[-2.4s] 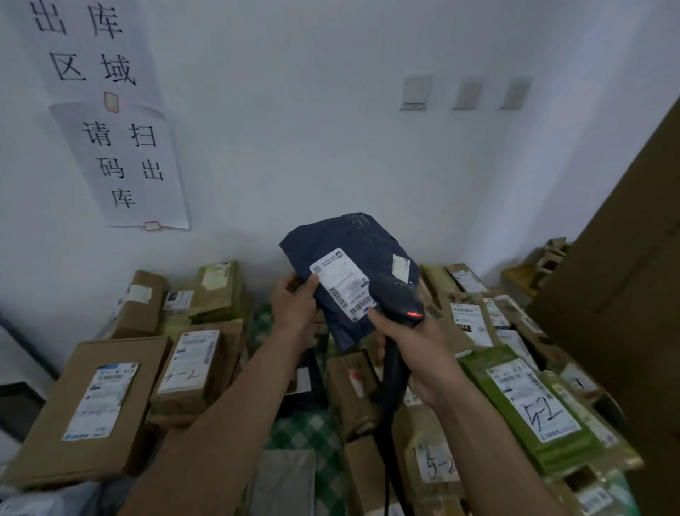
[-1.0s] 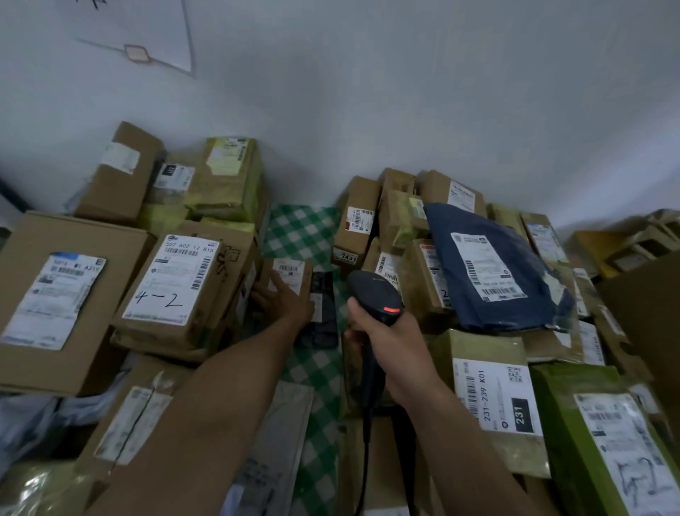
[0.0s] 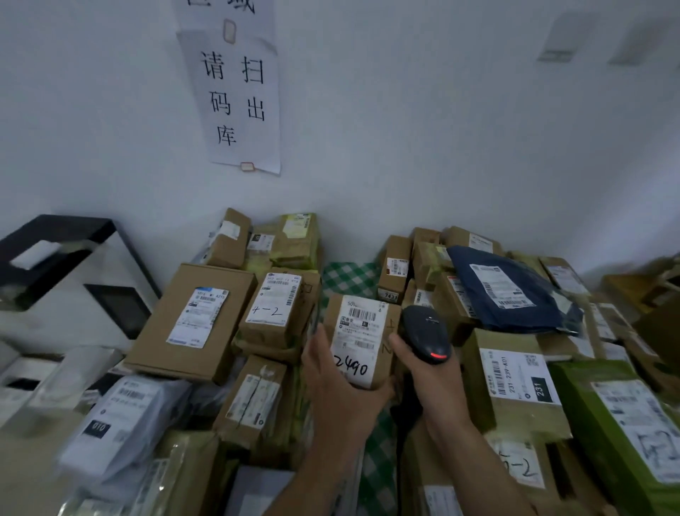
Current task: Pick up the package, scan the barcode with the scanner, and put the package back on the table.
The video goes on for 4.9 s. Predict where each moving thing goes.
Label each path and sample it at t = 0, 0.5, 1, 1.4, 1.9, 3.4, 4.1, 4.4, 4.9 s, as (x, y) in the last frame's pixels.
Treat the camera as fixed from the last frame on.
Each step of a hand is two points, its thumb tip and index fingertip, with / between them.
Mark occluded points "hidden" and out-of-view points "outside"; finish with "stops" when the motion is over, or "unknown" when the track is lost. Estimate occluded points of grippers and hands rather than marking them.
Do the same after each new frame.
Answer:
black barcode scanner: (424, 338) (432, 341) (401, 364) (404, 375) (473, 377) (574, 382) (429, 375) (426, 384) (421, 382)
cardboard box marked 2490: (360, 340) (365, 361) (347, 317) (350, 322) (403, 345) (552, 334) (555, 341) stops
left hand: (398, 380)/(320, 323) (343, 366)/(318, 325) (346, 335)/(308, 287) (344, 341)/(309, 295) (391, 346)/(371, 319) (535, 329)/(528, 317) (376, 374)/(344, 355) (349, 379)/(331, 362) (327, 362)/(329, 355)
right hand: (387, 334)/(409, 319) (394, 351)/(416, 323) (374, 379)/(385, 367) (378, 389)/(389, 376) (439, 380)/(445, 372) (535, 372)/(543, 365) (403, 377)/(409, 368) (403, 387)/(411, 377) (395, 383)/(406, 370)

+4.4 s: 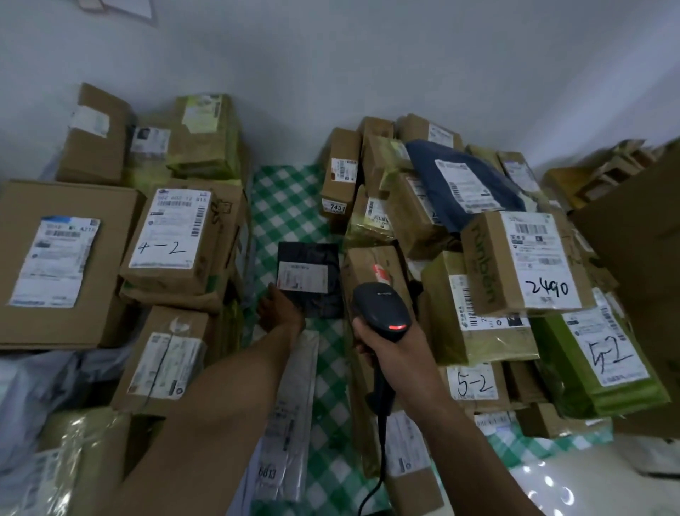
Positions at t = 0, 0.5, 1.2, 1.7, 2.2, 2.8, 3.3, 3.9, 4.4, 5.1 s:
black barcode scanner: (381, 317) (377, 322) (501, 430) outside outside outside outside outside (426, 471) (395, 454)
black mailer bag: (308, 279) (301, 271) (403, 419) (587, 435) (604, 438) (653, 416) (659, 368) (629, 343) stops
left hand: (294, 305)/(272, 288) (260, 302)/(263, 293) (348, 424)/(344, 407) (550, 469)/(554, 472) (578, 472)/(567, 465) (635, 440)/(617, 425) (673, 420)/(630, 366) (582, 428)/(564, 392) (319, 435)/(287, 422) (288, 431)/(301, 421)
right hand: (356, 324)/(364, 310) (346, 327)/(359, 307) (453, 452)/(485, 408) outside outside outside outside outside (399, 502)/(407, 480) (369, 480)/(379, 457)

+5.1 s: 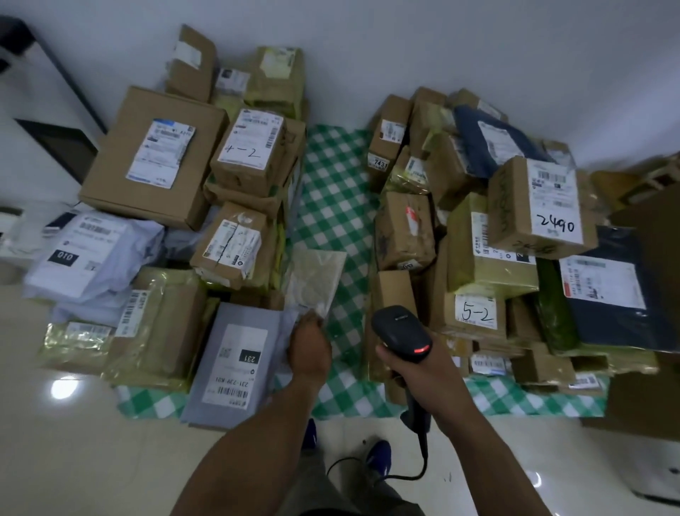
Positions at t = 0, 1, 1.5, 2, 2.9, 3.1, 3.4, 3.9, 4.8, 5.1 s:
black barcode scanner: (402, 337) (612, 326) (636, 328) (578, 293) outside outside outside outside (378, 286) (333, 289)
white padded envelope: (311, 301) (505, 276) (512, 208) (457, 161) (524, 118) (599, 109) (600, 155) (557, 191) (566, 166) (566, 166)
left hand: (311, 333)/(322, 329) (499, 296)/(479, 272) (529, 247)/(520, 240) (472, 215)/(463, 208) (603, 74)/(579, 41) outside/(662, 37) (666, 136)/(665, 108) (613, 182)/(622, 149) (272, 297)/(252, 268) (247, 282)/(209, 238)
right hand: (377, 351)/(387, 339) (558, 335)/(570, 309) (594, 335)/(622, 312) (538, 304)/(558, 274) (674, 245)/outside outside outside outside (342, 297)/(354, 280) (299, 299)/(311, 293)

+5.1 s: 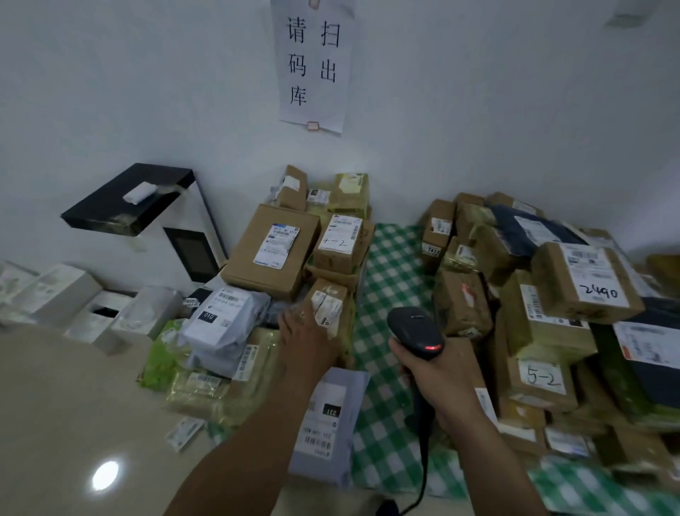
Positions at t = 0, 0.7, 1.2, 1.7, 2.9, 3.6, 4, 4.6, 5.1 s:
black barcode scanner: (415, 336) (402, 317) (400, 318) (383, 332) (457, 379) (414, 355) (400, 354) (441, 331) (435, 326)
small box with split label: (323, 312) (354, 327) (350, 304) (362, 299) (413, 392) hidden hidden (414, 414) (414, 414)
grey mailer marked 231: (326, 422) (326, 422) (326, 422) (326, 422) (326, 422) (330, 412) (336, 410) (393, 314) (375, 273)
left hand: (335, 340)/(307, 305) (357, 358)/(335, 307) (340, 319)/(328, 291) (351, 316)/(338, 286) (413, 390)/(408, 385) (362, 397)/(328, 364) (367, 404)/(322, 355) (367, 306)/(357, 298) (359, 293)/(347, 279)
right hand: (390, 343)/(398, 340) (376, 317)/(395, 301) (376, 328)/(397, 306) (361, 341)/(380, 322) (429, 379)/(452, 377) (394, 363)/(401, 359) (382, 361)/(389, 350) (412, 345)/(423, 323) (412, 336)/(425, 318)

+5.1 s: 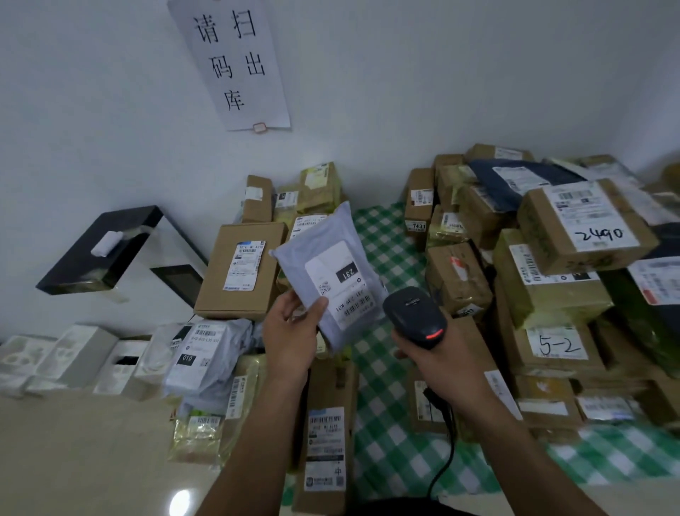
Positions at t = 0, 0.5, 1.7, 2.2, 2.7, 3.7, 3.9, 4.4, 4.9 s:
black barcode scanner: (415, 320) (401, 337) (457, 328) (435, 333) (394, 357) (445, 314) (438, 312) (429, 313) (426, 322)
grey mailer marked 231: (333, 279) (336, 269) (411, 319) (407, 319) (404, 332) stops
long cardboard box: (326, 438) (326, 438) (326, 438) (326, 438) (332, 412) (391, 316) (384, 318) (368, 279) (374, 273)
left hand: (325, 302)/(310, 289) (329, 286)/(312, 278) (397, 318)/(397, 317) (394, 352)/(393, 337) (359, 427)/(319, 398) (375, 323)/(361, 299) (376, 338)/(362, 304) (379, 304)/(348, 263) (385, 296)/(342, 257)
right hand: (391, 337)/(403, 313) (380, 354)/(394, 328) (435, 339)/(450, 321) (415, 345)/(425, 336) (375, 372)/(383, 355) (411, 337)/(421, 310) (409, 339)/(418, 312) (404, 324)/(412, 307) (404, 333)/(409, 327)

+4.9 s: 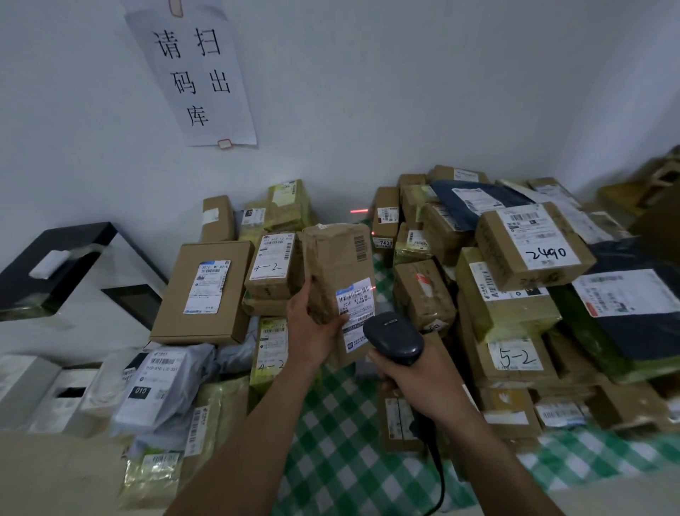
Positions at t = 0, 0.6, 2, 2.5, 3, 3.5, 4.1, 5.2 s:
black barcode scanner: (394, 342) (401, 321) (390, 263) (383, 262) (367, 275) (391, 285) (409, 292) (396, 307)
long cardboard box: (342, 293) (343, 282) (364, 254) (358, 244) stops
cardboard box marked 4-2: (274, 263) (274, 263) (274, 263) (274, 263) (278, 254) (344, 285) (345, 278) (342, 284)
left hand: (353, 316)/(311, 277) (356, 300)/(314, 268) (384, 270)/(361, 259) (346, 250)/(348, 240) (294, 256)/(255, 245) (370, 315)/(318, 280) (345, 289)/(322, 269) (345, 291)/(322, 275)
right hand: (373, 354)/(378, 347) (375, 327)/(384, 319) (374, 268)/(378, 264) (364, 266)/(370, 261) (343, 282)/(354, 270) (353, 300)/(374, 273) (381, 302)/(395, 280) (374, 318)/(381, 301)

